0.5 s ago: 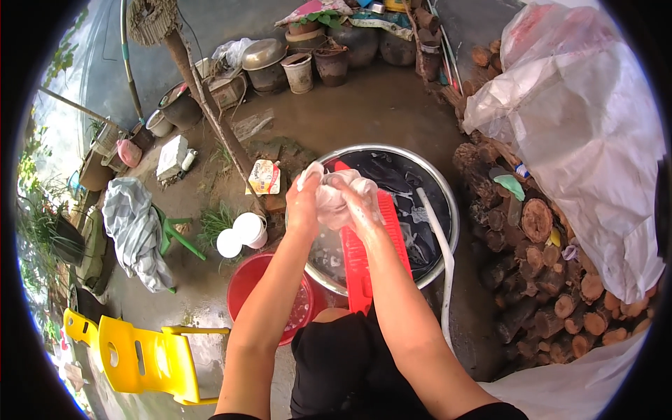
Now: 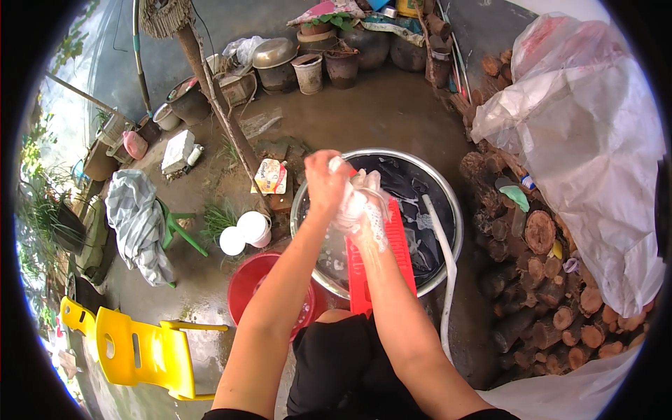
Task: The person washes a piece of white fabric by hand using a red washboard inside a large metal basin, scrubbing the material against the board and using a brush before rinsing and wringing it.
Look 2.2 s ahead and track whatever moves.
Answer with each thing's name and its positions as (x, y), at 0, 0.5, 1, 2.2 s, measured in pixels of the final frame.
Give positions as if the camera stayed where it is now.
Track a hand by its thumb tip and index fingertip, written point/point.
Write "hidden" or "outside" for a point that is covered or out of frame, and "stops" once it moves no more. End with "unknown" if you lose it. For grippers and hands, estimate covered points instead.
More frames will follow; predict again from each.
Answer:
white fabric: (356, 197) (366, 205) (348, 214) (369, 204)
left hand: (351, 174)/(341, 168) (381, 193)/(366, 186) (332, 177)/(343, 190) (368, 197)/(356, 195)
right hand: (364, 180)/(362, 187) (379, 177)/(373, 187) (326, 207)/(327, 203) (363, 175)/(361, 182)

